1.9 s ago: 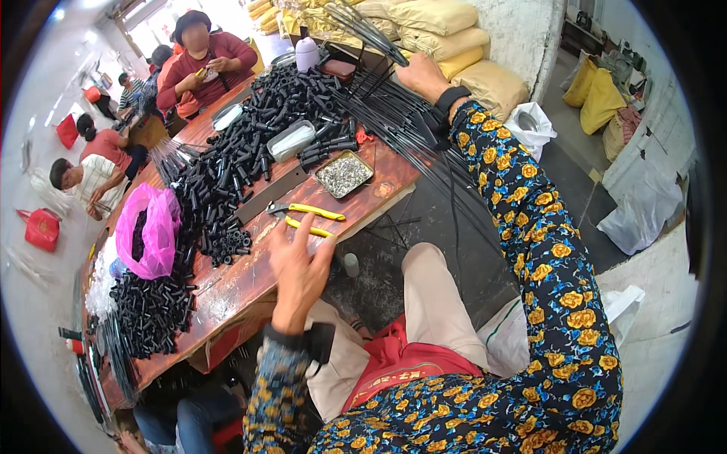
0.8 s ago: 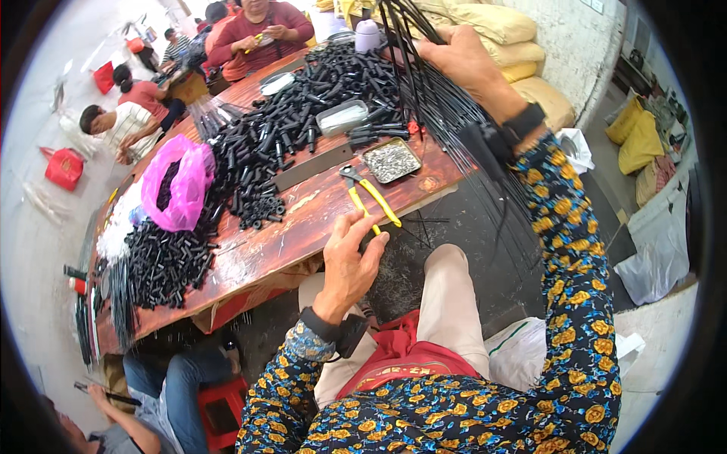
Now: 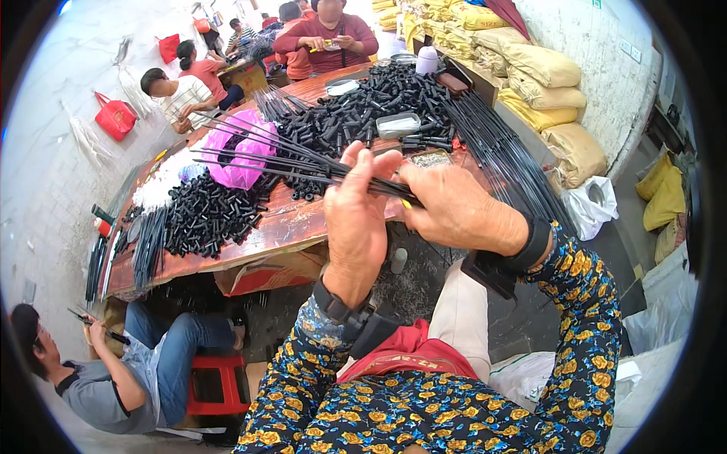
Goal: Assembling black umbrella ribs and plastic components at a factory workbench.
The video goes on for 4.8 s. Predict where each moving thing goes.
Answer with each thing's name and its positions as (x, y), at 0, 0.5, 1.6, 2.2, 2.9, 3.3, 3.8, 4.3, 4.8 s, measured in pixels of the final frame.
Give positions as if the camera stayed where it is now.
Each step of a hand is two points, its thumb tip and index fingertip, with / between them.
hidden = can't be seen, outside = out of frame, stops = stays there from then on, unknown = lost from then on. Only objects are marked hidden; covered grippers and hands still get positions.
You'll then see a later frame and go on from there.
bundle of black umbrella ribs: (341, 173) (346, 182) (329, 179) (321, 181) (320, 204) (316, 205) (313, 211) (315, 211) (317, 198)
left hand: (358, 153)/(363, 141) (312, 148)/(358, 130) (339, 171)/(354, 153) (327, 163)/(336, 154) (330, 200)/(339, 166) (325, 202)/(334, 168) (330, 214)/(347, 178) (321, 205)/(351, 188) (319, 179)/(341, 163)
right hand: (401, 208)/(403, 187) (377, 253)/(373, 260) (356, 179)/(364, 175) (374, 127)/(379, 124) (345, 197)/(349, 210) (339, 209)/(337, 214) (349, 178)/(355, 195) (336, 226)/(335, 240) (333, 242)/(331, 251)

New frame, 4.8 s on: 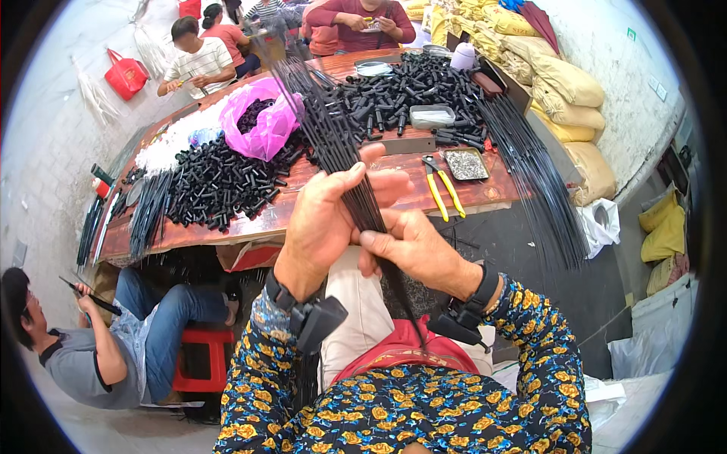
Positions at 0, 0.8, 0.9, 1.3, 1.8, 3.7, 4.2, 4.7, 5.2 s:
bundle of black umbrella ribs: (350, 184) (340, 191) (328, 193) (339, 188) (366, 149) (384, 209) (389, 205) (390, 203) (397, 195)
single black umbrella rib: hidden (512, 133) (508, 118) (518, 169) hidden hidden hidden hidden hidden
left hand: (357, 165)/(378, 150) (367, 201)/(354, 156) (357, 201)/(346, 157) (366, 199)/(363, 158) (391, 150)/(406, 132) (364, 139)/(358, 120) (376, 128)/(376, 110) (381, 114)/(394, 114) (378, 122)/(393, 122)
right hand: (363, 234)/(357, 242) (486, 71)/(481, 72) (510, 80)/(507, 83) (517, 172)/(519, 172) (392, 221)/(373, 222) (394, 260)/(401, 258) (394, 260)/(404, 261) (399, 267)/(409, 263) (398, 156)/(410, 157)

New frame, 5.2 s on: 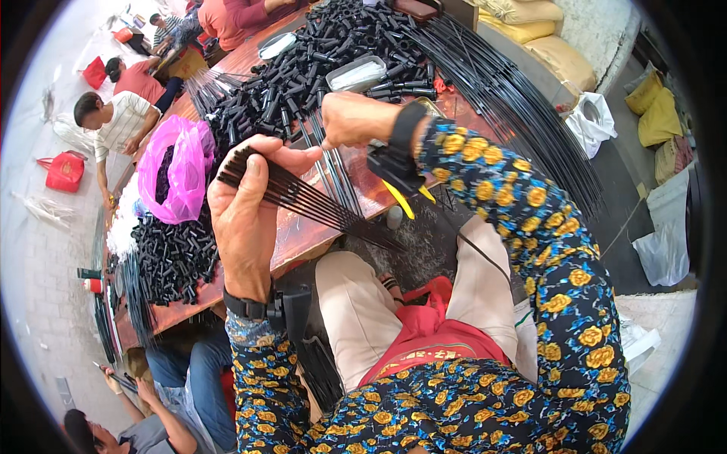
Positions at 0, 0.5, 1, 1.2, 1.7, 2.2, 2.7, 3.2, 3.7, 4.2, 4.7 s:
bundle of black umbrella ribs: (335, 212) (327, 214) (329, 216) (331, 215) (334, 215) (332, 214) (322, 182) (319, 181) (318, 202) (319, 216) (327, 212)
thin silver wire: hidden hidden hidden hidden hidden hidden hidden hidden (296, 117) (275, 135) (297, 124)
left hand: (251, 157)/(274, 142) (239, 165)/(264, 147) (241, 161)/(266, 143) (247, 155)/(271, 138) (250, 153)/(274, 137) (254, 149)/(277, 130) (271, 151)/(295, 137) (285, 135)/(306, 128) (275, 135)/(296, 122) (278, 143)/(299, 132) (307, 139)/(330, 128)
right hand: (327, 148)/(344, 141) (317, 147)/(323, 144) (318, 123)/(318, 121) (323, 124)/(326, 127) (325, 128)/(329, 133) (335, 133)/(342, 126) (360, 69)/(356, 65) (359, 68)/(359, 68) (338, 105)/(320, 105) (332, 120)/(287, 130) (344, 95)/(323, 117)

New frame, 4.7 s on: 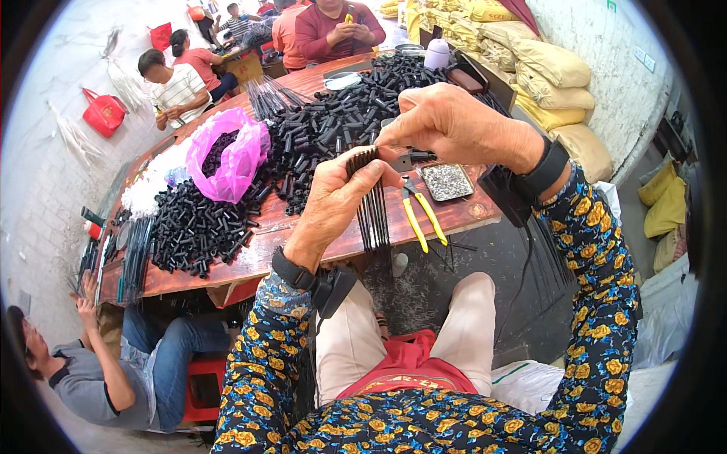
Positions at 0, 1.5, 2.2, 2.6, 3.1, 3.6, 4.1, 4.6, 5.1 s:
bundle of black umbrella ribs: (374, 221) (368, 219) (370, 213) (373, 269) (375, 259) (372, 237) (371, 240) stops
thin silver wire: (375, 148) (369, 145) (355, 163) (365, 379) (363, 300) (352, 159) (344, 162) (337, 166) (329, 170)
left hand: (378, 161)/(394, 160) (370, 152)/(380, 152) (339, 174)/(341, 157) (385, 213)/(377, 179) (393, 215)/(379, 181) (388, 221)/(375, 185) unknown
right hand: (414, 138)/(396, 149) (408, 152)/(407, 139) (355, 233)/(358, 218) (374, 297)/(377, 290) (404, 132)/(407, 133) (407, 122)/(404, 122) (393, 155)/(379, 153) (394, 159)/(372, 156) (389, 155)/(377, 155)

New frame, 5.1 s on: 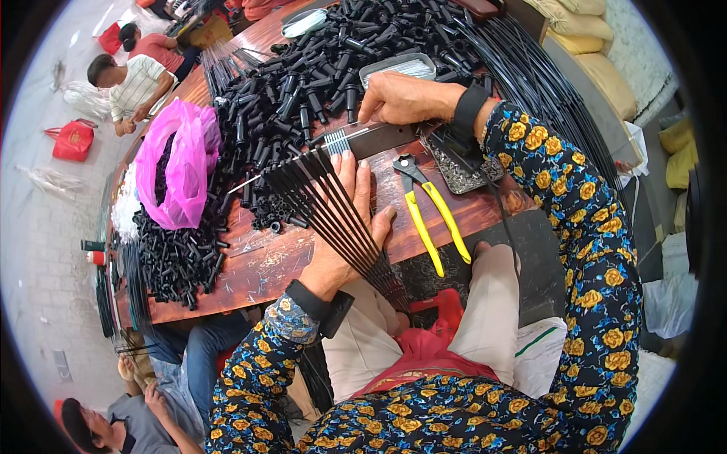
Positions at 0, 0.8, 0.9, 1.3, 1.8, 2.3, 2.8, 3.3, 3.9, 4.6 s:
bundle of black umbrella ribs: (366, 252) (377, 284) (377, 283) (373, 278) (358, 256) (382, 283) (382, 283) (372, 260) (385, 288) (385, 282)
thin silver wire: (295, 160) (351, 447) (353, 449) (296, 368) (304, 200) (366, 433) (371, 425) (343, 221) (392, 414) (386, 373)
right hand: (377, 117)/(362, 119) (376, 119)/(359, 118) (374, 121)/(357, 119) (337, 116)/(327, 111) (409, 61)/(405, 60) (405, 62)/(402, 60) (409, 59)/(406, 56) (391, 120)/(367, 119) (392, 112)/(361, 114) (378, 118)/(353, 119)

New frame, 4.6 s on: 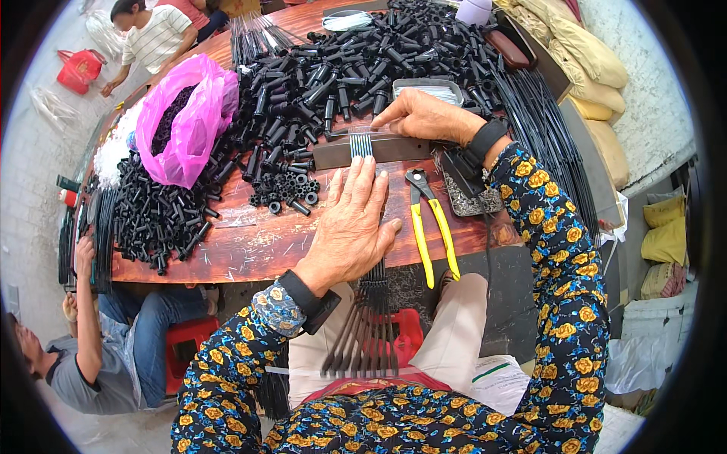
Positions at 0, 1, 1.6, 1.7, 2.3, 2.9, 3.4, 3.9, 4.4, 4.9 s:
bundle of black umbrella ribs: (371, 286) (374, 285) (361, 259) (367, 243) (348, 215) (361, 241) (386, 218) (381, 240) (369, 253) (390, 242)
thin silver wire: (358, 376) (357, 401) (357, 276) (356, 221) (332, 160) (362, 248) (399, 146) (383, 203) (402, 271) (407, 226)
left hand: (393, 225)/(382, 174) (397, 223)/(384, 173) (386, 216)/(373, 171) (397, 215)/(387, 169) (393, 215)/(388, 173) (393, 202)/(383, 158) (396, 201)/(391, 169) (397, 221)/(386, 176) (391, 216)/(377, 172) (401, 209)/(390, 165)
right hand: (398, 129)/(374, 123) (377, 125)/(359, 119) unknown

